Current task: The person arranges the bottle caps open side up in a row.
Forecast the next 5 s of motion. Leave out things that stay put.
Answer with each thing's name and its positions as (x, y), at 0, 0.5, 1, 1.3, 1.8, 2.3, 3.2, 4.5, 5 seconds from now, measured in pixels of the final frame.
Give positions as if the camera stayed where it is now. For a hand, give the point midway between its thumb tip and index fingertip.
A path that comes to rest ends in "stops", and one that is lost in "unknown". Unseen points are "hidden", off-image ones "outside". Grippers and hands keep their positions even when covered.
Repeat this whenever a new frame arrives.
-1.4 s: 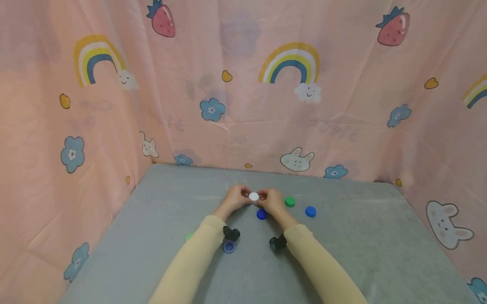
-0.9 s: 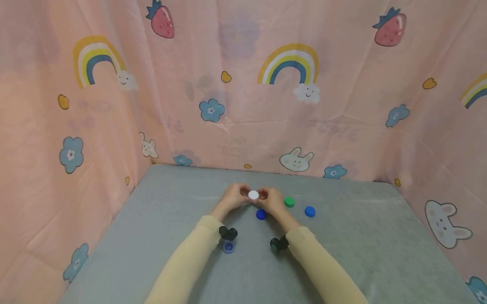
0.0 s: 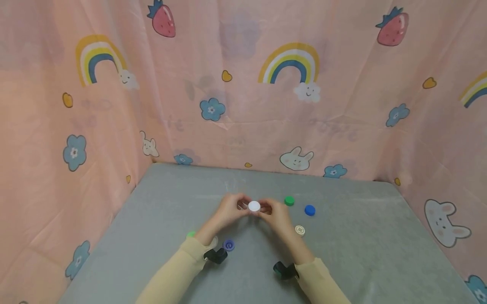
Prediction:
white bottle cap: (254, 206) (253, 214) (251, 224) (250, 228) (251, 229) (252, 230) (251, 230) (248, 240) (246, 244)
left hand: (259, 206) (258, 214) (257, 225) (256, 230) (257, 230) (258, 228) (257, 230) (253, 240) (252, 243)
right hand: (263, 206) (261, 214) (259, 225) (258, 230) (260, 230) (263, 231) (260, 228) (257, 241) (257, 246)

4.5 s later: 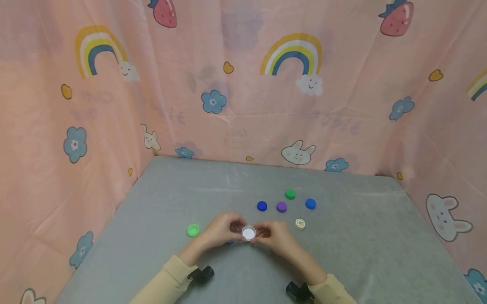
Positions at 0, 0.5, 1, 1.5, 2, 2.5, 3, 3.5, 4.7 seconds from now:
left hand: (254, 233) (252, 236) (251, 239) (251, 239) (250, 226) (259, 208) (265, 205) stops
right hand: (258, 234) (257, 239) (257, 241) (257, 242) (260, 232) (270, 212) (272, 207) stops

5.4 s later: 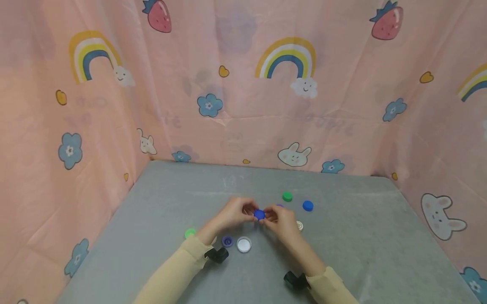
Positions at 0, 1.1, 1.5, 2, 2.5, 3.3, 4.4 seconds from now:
dark blue bottle cap: (259, 215) (262, 227) (263, 226) (264, 227) (265, 226) (264, 227) (264, 240)
left hand: (265, 215) (268, 229) (268, 228) (270, 226) (271, 225) (270, 227) (270, 239)
right hand: (269, 216) (270, 227) (270, 227) (273, 226) (273, 224) (274, 225) (273, 240)

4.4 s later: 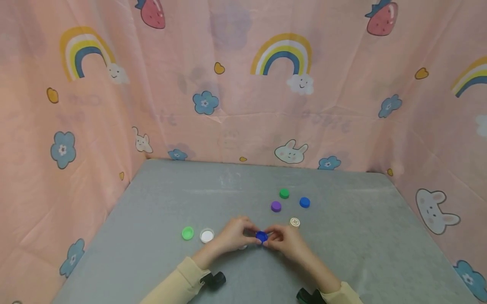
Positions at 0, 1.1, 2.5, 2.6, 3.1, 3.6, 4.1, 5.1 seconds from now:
dark blue bottle cap: (261, 237) (260, 244) stops
cream patterned bottle cap: (294, 222) (294, 222) (294, 222) (294, 222) (295, 221) (295, 223) (294, 223) (285, 231)
left hand: (267, 237) (266, 243) (289, 219) (291, 218) (299, 221) (299, 223) (299, 223) (289, 230)
right hand: (270, 237) (268, 244) (299, 218) (302, 217) (304, 222) (302, 222) (300, 223) (291, 230)

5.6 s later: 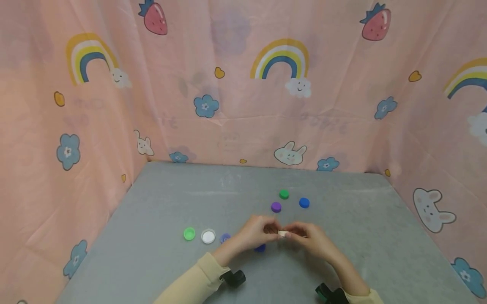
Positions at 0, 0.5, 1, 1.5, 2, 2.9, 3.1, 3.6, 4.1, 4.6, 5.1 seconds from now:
cream patterned bottle cap: (283, 234) (284, 237) (284, 237) (282, 234) (282, 235) (280, 243) (279, 245) stops
left hand: (288, 234) (290, 232) (290, 235) (287, 233) (287, 234) (285, 244) (285, 244) (284, 245) (284, 244) (281, 214) (281, 202)
right hand: (289, 231) (293, 234) (291, 233) (290, 231) (289, 235) (286, 245) (286, 246) (285, 247) (286, 246) (292, 222) (288, 205)

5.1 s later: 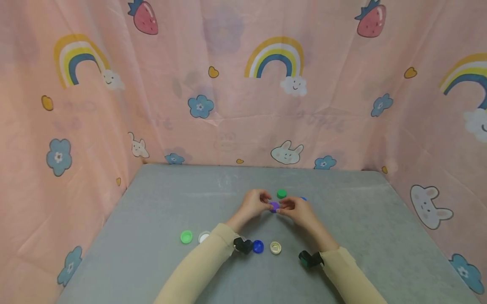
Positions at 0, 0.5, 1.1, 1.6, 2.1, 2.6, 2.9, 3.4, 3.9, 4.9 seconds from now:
purple bottle cap: (275, 207) (274, 205) (273, 207) (278, 207) (282, 218) (284, 227) (286, 231) (289, 232) (291, 232) (293, 239)
left hand: (278, 203) (278, 204) (279, 206) (282, 208) (286, 219) (289, 228) (290, 231) (293, 232) (296, 230) (298, 238)
right hand: (285, 206) (283, 205) (282, 206) (285, 208) (289, 219) (291, 228) (292, 232) (297, 232) (300, 229) (299, 239)

